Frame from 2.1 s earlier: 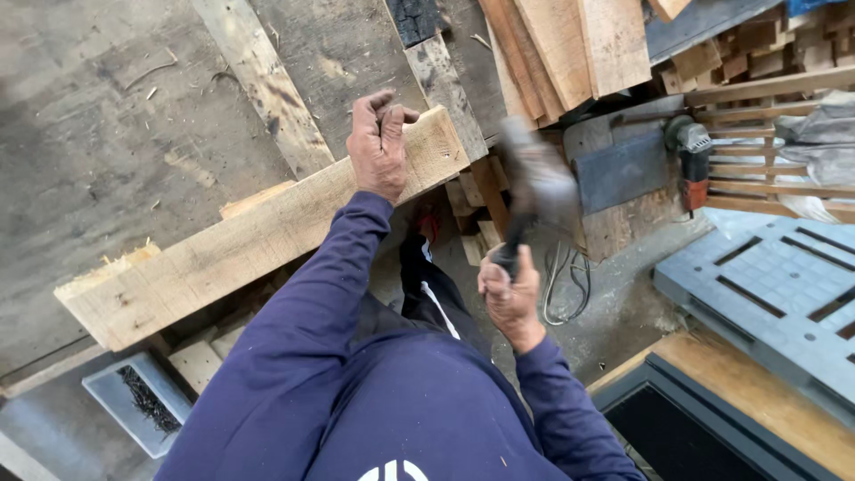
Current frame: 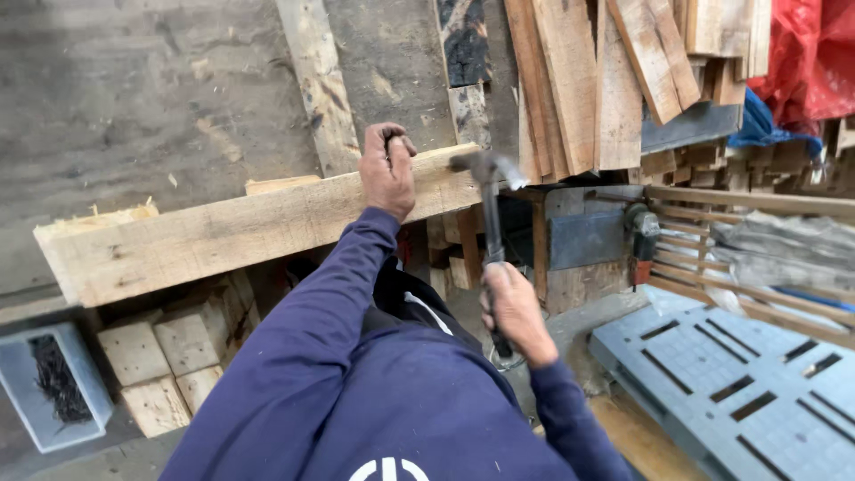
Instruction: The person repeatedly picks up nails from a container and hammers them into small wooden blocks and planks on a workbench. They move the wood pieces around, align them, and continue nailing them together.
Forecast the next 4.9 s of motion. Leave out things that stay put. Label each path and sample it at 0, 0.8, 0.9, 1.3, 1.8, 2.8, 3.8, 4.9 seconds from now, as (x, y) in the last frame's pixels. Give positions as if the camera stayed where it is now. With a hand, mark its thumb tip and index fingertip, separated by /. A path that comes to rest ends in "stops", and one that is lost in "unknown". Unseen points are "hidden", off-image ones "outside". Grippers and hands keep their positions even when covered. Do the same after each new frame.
claw hammer with black grip: (493, 234) (716, 257) (604, 254) (482, 209) (475, 77) (473, 114) stops
long pale wooden plank: (274, 224) (277, 224) (277, 222) (278, 217) (289, 204) (298, 213) (299, 215) (281, 217)
small wooden block: (282, 184) (282, 184) (282, 184) (282, 184) (282, 184) (285, 183) (305, 179) hidden
left hand: (394, 133)/(401, 130) (398, 133)/(404, 130) (396, 133)/(403, 130) (403, 116)/(407, 109) (308, 218)/(320, 223) (273, 255)/(251, 182) (287, 256)/(270, 180) (287, 256)/(246, 181)
right hand: (498, 269)/(491, 277) (582, 295)/(564, 270) (519, 287)/(521, 264) (486, 249)/(479, 259) (496, 122)/(511, 100) (295, 239)/(285, 173) (312, 246)/(314, 165) (455, 208)/(444, 136)

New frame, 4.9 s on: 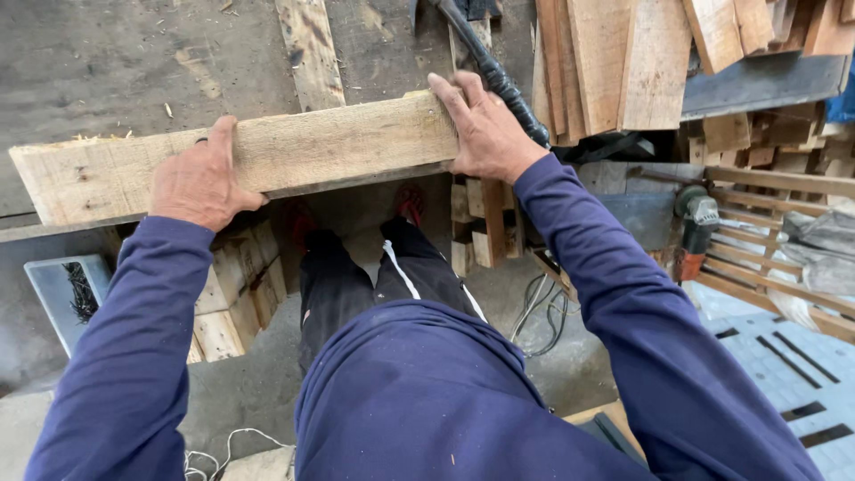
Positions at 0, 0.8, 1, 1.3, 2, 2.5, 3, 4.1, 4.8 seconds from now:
claw hammer with black grip: (481, 56) (481, 56) (481, 56) (481, 56) (481, 56) (481, 56) (481, 56) (481, 53) (455, 131)
long pale wooden plank: (254, 158) (265, 152) (257, 153) (262, 148) (269, 157) stops
small wooden block: hidden hidden hidden hidden (282, 118) (289, 116) (275, 117) (255, 121) (255, 121)
left hand: (266, 202)/(224, 119) (273, 192)/(235, 110) (270, 189)/(204, 112) (255, 207)/(200, 174) (278, 197)/(256, 111) (273, 198)/(257, 112) (273, 198)/(258, 111) (440, 223)/(448, 214) (355, 177)/(360, 142)
right hand: (451, 165)/(437, 78) (457, 165)/(437, 84) (455, 170)/(438, 76) (354, 234)/(350, 186) (283, 189)/(278, 115) (285, 186)/(272, 128) (265, 182)/(256, 124) (506, 130)/(522, 96) (391, 213)/(406, 196)

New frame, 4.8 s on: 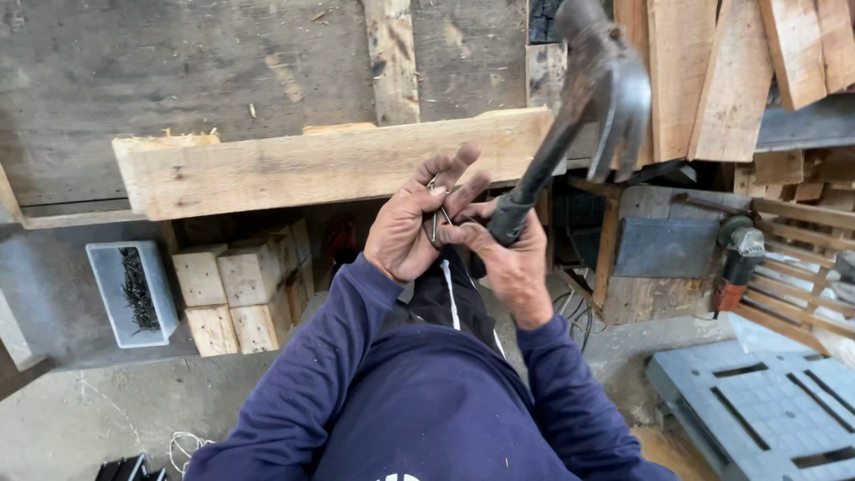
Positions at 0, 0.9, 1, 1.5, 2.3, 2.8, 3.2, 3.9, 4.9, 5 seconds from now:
claw hammer with black grip: (550, 154) (363, 268) (364, 266) (419, 255) (405, 229) (428, 249) (425, 253) (387, 160) (405, 188) (418, 224)
left hand: (441, 190)/(450, 158) (338, 313)/(347, 302) (340, 319)/(351, 309) (378, 145)/(378, 138) (385, 149)/(383, 139) (376, 197)/(361, 129) (368, 207)/(353, 114) (373, 204)/(360, 115) (382, 190)/(355, 112) (355, 150)/(339, 99)
right hand: (467, 227)/(483, 212) (364, 324)/(375, 306) (366, 323)/(375, 305) (412, 300)/(422, 298) (425, 283)/(436, 285) (437, 287)/(436, 291) (437, 284)/(434, 294) (428, 171)/(438, 203) (427, 235)/(437, 240) (424, 267)/(436, 268)

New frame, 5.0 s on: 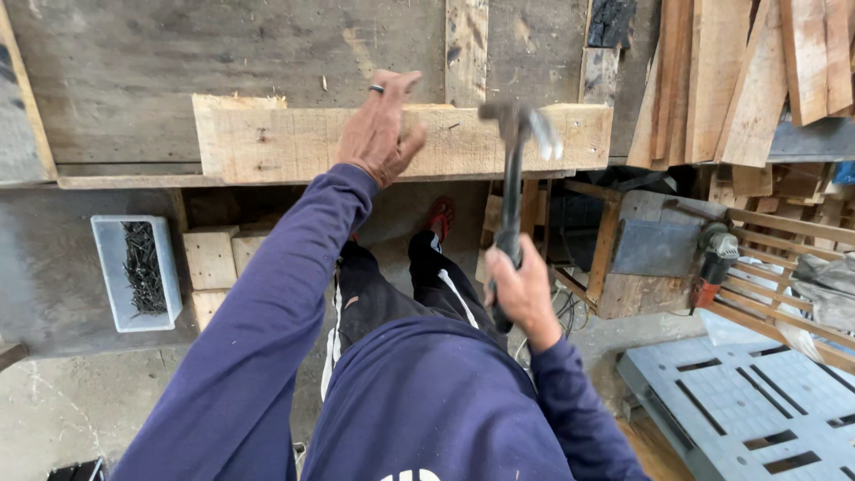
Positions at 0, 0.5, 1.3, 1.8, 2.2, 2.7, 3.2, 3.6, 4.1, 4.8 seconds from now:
claw hammer with black grip: (512, 200) (569, 208) (845, 303) (505, 178) (487, 195) (504, 201) (474, 215) (457, 233) (462, 231) (476, 134)
handful of dark nails: hidden hidden hidden hidden (363, 126) (415, 203) hidden hidden hidden hidden
single dark nail: hidden hidden hidden hidden hidden hidden (399, 130) (415, 145) stops
left hand: (423, 131)/(410, 80) (380, 96)/(389, 85) (381, 94)/(386, 84) (382, 76)/(385, 78) (345, 105)/(367, 88) (399, 174)/(409, 163) (411, 141)/(408, 131) (419, 158)/(422, 146) (382, 82)/(364, 71) (398, 178)/(394, 140)
right hand: (488, 247)/(494, 250) (516, 252)/(512, 250) (728, 325)/(682, 274) (493, 238)/(484, 245) (488, 236)/(479, 252) (498, 238)/(492, 253) (468, 256)/(465, 265) (457, 275)/(459, 284) (467, 276)/(463, 281) (482, 174)/(479, 191)

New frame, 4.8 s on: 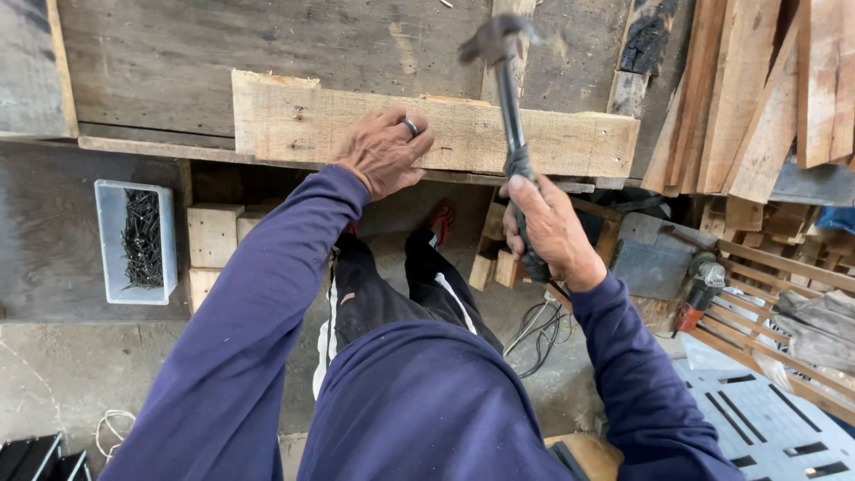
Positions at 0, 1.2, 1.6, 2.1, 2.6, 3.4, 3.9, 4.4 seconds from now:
claw hammer with black grip: (514, 140) (619, 215) (462, 234) (471, 222) (484, 99) outside stops
long pale wooden plank: (444, 135) (446, 128) (447, 126) (450, 127) (459, 115) (428, 107) (424, 101) (428, 95)
left hand: (421, 175)/(423, 137) (377, 84)/(381, 77) (378, 89)/(381, 82) (386, 90)/(388, 82) (403, 70)/(398, 50) (262, 144)/(234, 147) (338, 130)/(233, 127) (343, 139)/(305, 147)
right hand: (514, 180)/(506, 196) (579, 281)/(552, 276) (469, 260)/(465, 270) (484, 255)/(476, 265) (490, 155)/(493, 164) (367, 25)/(357, 23) (299, 33)/(304, 50) (349, 54)/(291, 29)

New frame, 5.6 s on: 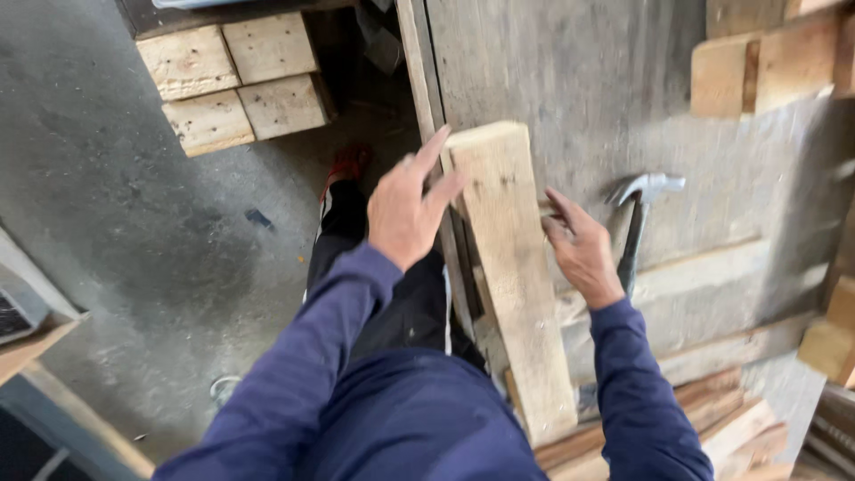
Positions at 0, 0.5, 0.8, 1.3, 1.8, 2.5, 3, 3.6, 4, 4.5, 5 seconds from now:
long pale wooden plank: (517, 278) (502, 281) (493, 284) (505, 281) (511, 275) (510, 274) (506, 278) (507, 276) (504, 275) (503, 281) (511, 306)
left hand: (462, 180)/(438, 139) (460, 159)/(452, 142) (461, 156)/(453, 141) (434, 192)/(423, 157) (482, 222)/(454, 179) (484, 228)/(453, 184) (471, 164)/(457, 139) (472, 161)/(461, 147) (468, 157)/(454, 141) (431, 151)/(420, 134) (486, 159)/(492, 140)
right hand: (544, 228)/(549, 194) (549, 351)/(540, 360) (537, 355)/(526, 364) (528, 229)/(551, 175) (489, 194)/(519, 123) (489, 198)/(519, 125) (483, 204)/(515, 126) (481, 207)/(514, 129) (537, 195)/(538, 169) (559, 208)/(553, 186) (586, 293)/(613, 289)

